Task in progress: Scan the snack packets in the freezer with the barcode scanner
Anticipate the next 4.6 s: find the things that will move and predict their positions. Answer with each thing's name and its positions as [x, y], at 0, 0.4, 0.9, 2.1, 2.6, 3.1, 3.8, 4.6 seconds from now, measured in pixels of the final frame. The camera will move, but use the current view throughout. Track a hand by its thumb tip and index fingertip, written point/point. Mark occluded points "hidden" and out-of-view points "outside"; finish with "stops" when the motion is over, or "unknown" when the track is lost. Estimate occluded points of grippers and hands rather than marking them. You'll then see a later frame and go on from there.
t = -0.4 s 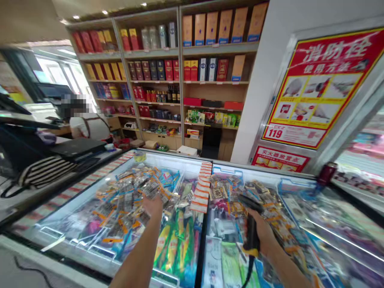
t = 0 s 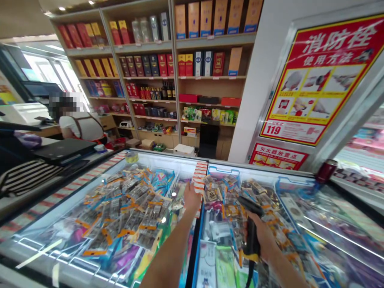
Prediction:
black and yellow barcode scanner: [251, 226] [261, 230] [229, 229] [230, 228] [251, 226] [274, 234] [231, 231] [204, 241]
orange-edged clear snack packet: [212, 193] [212, 193] [194, 188] [150, 206] [152, 205] [152, 205] hidden hidden
orange-edged clear snack packet: hidden hidden hidden hidden hidden [231, 211] [184, 192] [156, 201]
left hand: [197, 193]/[193, 183] [214, 203]/[213, 192] [189, 188]/[192, 187] [149, 203]/[152, 203] [175, 200]/[173, 192] [229, 216]/[234, 206] [181, 195]/[185, 193] [159, 194]/[155, 193]
right hand: [246, 212]/[248, 222] [256, 213]/[256, 224] [220, 212]/[221, 226] [224, 215]/[226, 226] [246, 216]/[249, 225] [266, 220]/[268, 231] [222, 215]/[224, 232] [192, 226]/[196, 246]

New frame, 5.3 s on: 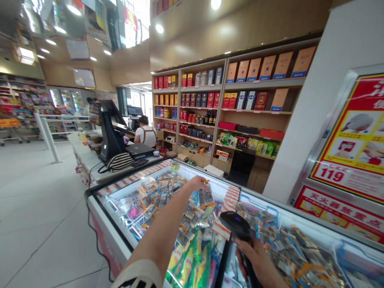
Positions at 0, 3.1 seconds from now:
black and yellow barcode scanner: [244, 250] [202, 223]
orange-edged clear snack packet: [205, 197] [192, 194]
left hand: [208, 191]/[205, 187] [203, 214]/[208, 218]
right hand: [235, 238]/[237, 257] [206, 219]/[208, 212]

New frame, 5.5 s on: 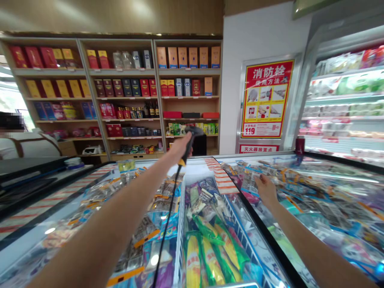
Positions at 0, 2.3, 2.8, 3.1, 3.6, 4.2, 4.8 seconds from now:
black and yellow barcode scanner: [188, 144] [231, 228] [217, 232] [218, 234] [219, 236] [222, 213] [224, 221]
blue-edged clear snack packet: hidden [244, 182] [257, 181] stops
left hand: [193, 132]/[193, 147] [234, 207]/[238, 227] [221, 208]/[228, 234] [221, 211]/[231, 237] [222, 210]/[229, 234] [224, 193]/[230, 211] [227, 199]/[235, 216]
right hand: [255, 177]/[254, 178] [247, 186]/[246, 181] [263, 176]/[262, 177] [260, 176]/[259, 176] [258, 178]/[257, 176] [257, 176]/[257, 176] [260, 176]/[260, 175]

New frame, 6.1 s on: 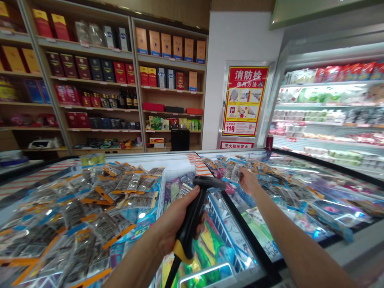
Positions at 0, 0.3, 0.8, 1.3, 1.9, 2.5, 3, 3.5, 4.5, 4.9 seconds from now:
black and yellow barcode scanner: [194, 213] [194, 213] [193, 214] [196, 204] [196, 201] [159, 190] [121, 190] [86, 201] [161, 193] [168, 200]
blue-edged clear snack packet: [233, 172] [233, 172] [233, 174] [233, 172] [234, 173] [222, 180] [170, 183] [163, 185] hidden hidden
left hand: [198, 188]/[207, 204] [198, 187]/[207, 204] [198, 188]/[207, 205] [201, 181]/[210, 198] [201, 177]/[211, 194] [164, 171]/[170, 183] [126, 173]/[131, 184] [95, 182]/[104, 191] [167, 175]/[171, 188] [174, 180]/[178, 195]
right hand: [238, 168]/[238, 167] [237, 168]/[237, 167] [237, 168]/[237, 167] [237, 169]/[237, 167] [237, 169]/[237, 167] [225, 173]/[225, 172] [175, 178]/[174, 175] [169, 184]/[168, 179] [231, 178]/[231, 177] [229, 187]/[232, 188]

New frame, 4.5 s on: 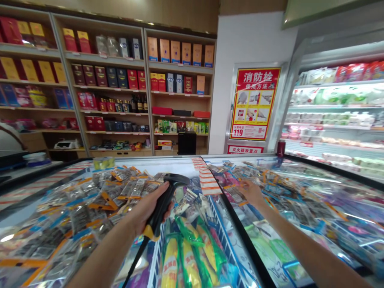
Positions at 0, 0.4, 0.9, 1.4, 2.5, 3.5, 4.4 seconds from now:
black and yellow barcode scanner: [163, 203] [169, 211] [162, 211] [160, 211] [178, 235] [175, 230] [187, 214]
orange snack packet: [235, 194] [237, 198] hidden hidden hidden [235, 180] [236, 180]
left hand: [169, 184]/[172, 198] [176, 190]/[179, 206] [171, 190]/[173, 207] [167, 189]/[170, 207] [187, 207]/[197, 227] [183, 202]/[194, 221] [192, 190]/[200, 208]
right hand: [237, 187]/[238, 186] [235, 197]/[238, 199] [230, 200]/[223, 193] [227, 196]/[232, 195] unknown

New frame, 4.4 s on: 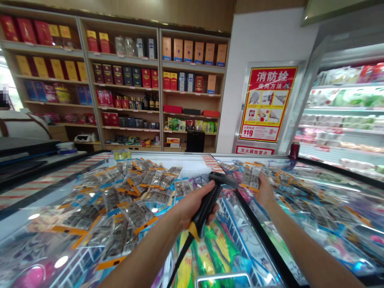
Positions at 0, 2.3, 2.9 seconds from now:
black and yellow barcode scanner: [208, 202] [160, 186] [163, 189]
orange snack packet: [251, 176] [190, 183] [190, 183]
left hand: [212, 180]/[219, 197] [165, 169]/[169, 181] [169, 171]/[173, 185]
right hand: [258, 174]/[255, 169] [210, 176]/[211, 172] [207, 170]/[209, 169]

